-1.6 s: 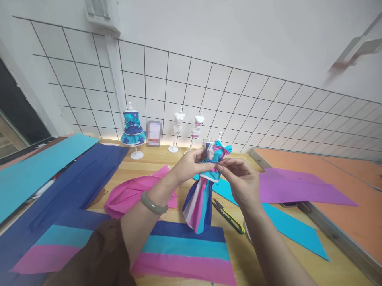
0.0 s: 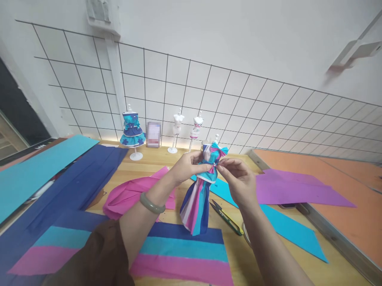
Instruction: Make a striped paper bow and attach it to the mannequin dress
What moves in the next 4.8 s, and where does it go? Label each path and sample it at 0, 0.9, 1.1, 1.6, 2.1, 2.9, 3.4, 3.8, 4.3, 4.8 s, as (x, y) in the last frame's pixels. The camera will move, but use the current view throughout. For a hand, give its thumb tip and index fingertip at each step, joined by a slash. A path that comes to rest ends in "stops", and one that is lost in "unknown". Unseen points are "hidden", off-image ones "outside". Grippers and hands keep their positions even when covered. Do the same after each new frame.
mini mannequin in striped paper dress with bows: (203, 184) (204, 186) (203, 183) (204, 182) (203, 182) (204, 176) (206, 178) (207, 179) stops
left hand: (214, 168)/(216, 159) (214, 170)/(216, 162) (214, 168)/(216, 160) (214, 169)/(215, 160) (214, 169)/(215, 160) (211, 167)/(212, 156) (215, 170)/(216, 162) (216, 172)/(218, 161) (216, 172)/(217, 161) (219, 160)/(217, 147)
right hand: (220, 169)/(225, 166) (217, 169)/(223, 165) (219, 168)/(222, 166) (218, 166)/(224, 163) (220, 164)/(219, 162) (224, 161)/(221, 157) (227, 156)/(225, 150) (229, 157)/(225, 158) (229, 157)/(224, 155) (226, 159)/(221, 157)

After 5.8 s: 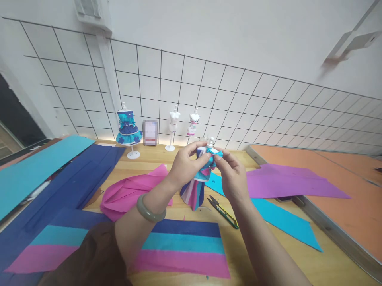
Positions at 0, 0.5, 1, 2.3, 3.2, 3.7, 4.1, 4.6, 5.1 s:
mini mannequin in striped paper dress with bows: (201, 176) (202, 177) (201, 177) (200, 171) (196, 172) (196, 170) (208, 158) (185, 146) (178, 145)
left hand: (210, 155)/(210, 144) (214, 156)/(211, 147) (210, 156)/(208, 147) (204, 150)/(205, 141) (196, 144)/(198, 137) (196, 143)/(198, 135) (178, 132)/(177, 128) (143, 116)/(151, 115) (124, 113)/(138, 111)
right hand: (217, 156)/(214, 149) (218, 156)/(214, 151) (216, 158)/(212, 146) (223, 153)/(210, 149) (196, 175)/(190, 168) (197, 175)/(191, 168) (209, 164)/(205, 158) (185, 149)/(182, 147) (178, 148)/(176, 146)

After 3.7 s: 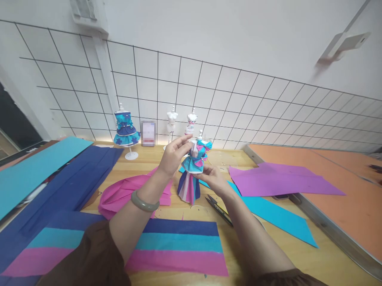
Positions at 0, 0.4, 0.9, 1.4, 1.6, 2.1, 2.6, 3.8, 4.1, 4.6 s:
mini mannequin in striped paper dress with bows: (193, 169) (205, 158) (182, 146) (176, 146) stops
crumpled pink tissue paper: (130, 192) (130, 192) (130, 192) (130, 192) (130, 192) (130, 192) (130, 192) (146, 185) (121, 181) (108, 188)
left hand: (193, 143)/(195, 136) (175, 132)/(174, 128) (139, 117)/(148, 116) (120, 114)/(135, 113) (120, 114)/(136, 113) (117, 116)/(135, 115) (188, 140)/(196, 143) (138, 178)/(137, 179) (108, 168)/(105, 162) unknown
right hand: (194, 174)/(189, 168) (206, 163)/(202, 158) (183, 150)/(180, 147) (176, 149)/(174, 146) (175, 150)/(173, 148) (198, 164)/(199, 160) (217, 189)/(215, 181) (214, 196)/(209, 189) stops

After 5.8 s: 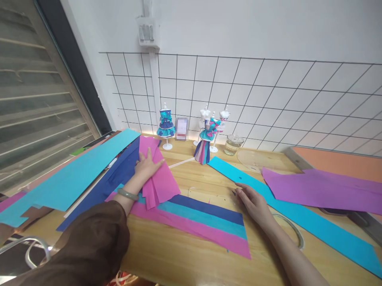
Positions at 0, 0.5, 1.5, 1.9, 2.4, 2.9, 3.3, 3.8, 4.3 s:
crumpled pink tissue paper: (155, 173) (153, 173) (128, 154) (128, 165) stops
navy, turquoise and pink striped paper strip: (178, 210) (178, 210) (178, 210) (177, 210) (179, 208) (201, 198) (208, 193) (210, 183) (210, 180)
left hand: (163, 160)/(148, 149) (152, 164)/(152, 156) (158, 159)/(158, 150) (188, 200)/(188, 193) (189, 196)/(188, 194) (183, 190)/(181, 191) (177, 186)/(177, 186) (168, 169)/(168, 163) (165, 160)/(166, 158)
right hand: (239, 190)/(235, 185) (238, 191)/(235, 186) (235, 194)/(232, 188) (225, 216)/(222, 205) (229, 206)/(228, 209) (250, 189)/(248, 186) (264, 186)/(261, 182) (269, 184)/(265, 181) (276, 182)/(271, 188)

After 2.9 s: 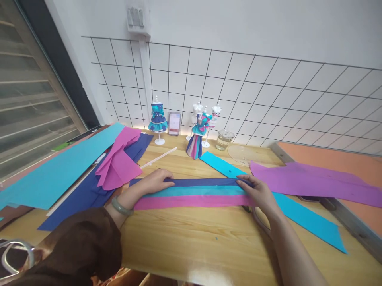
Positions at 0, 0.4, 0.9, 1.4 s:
navy, turquoise and pink striped paper strip: (192, 191) (199, 187) (201, 177) (202, 174)
left hand: (175, 184)/(173, 185) (169, 181)/(169, 181) (160, 164)/(160, 158) (157, 155)/(158, 153)
right hand: (238, 181)/(237, 179) (251, 178)/(249, 174) (256, 176)/(252, 173) (261, 174)/(258, 180)

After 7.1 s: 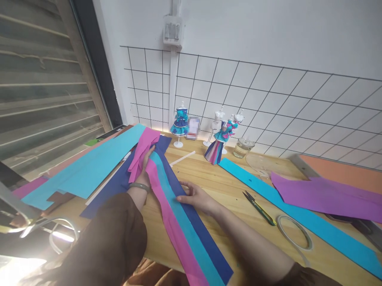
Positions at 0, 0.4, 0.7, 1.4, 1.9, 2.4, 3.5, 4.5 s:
navy, turquoise and pink striped paper strip: (178, 211) (192, 211) (224, 203) (242, 211) (242, 211) (241, 209) (229, 207) (229, 208)
right hand: (179, 199)/(175, 183) (213, 242)/(194, 215) (257, 226)/(242, 202) (289, 223)/(280, 217) (296, 225)/(286, 220) (298, 225)/(291, 219) (262, 231)/(253, 218) (267, 186)/(264, 173)

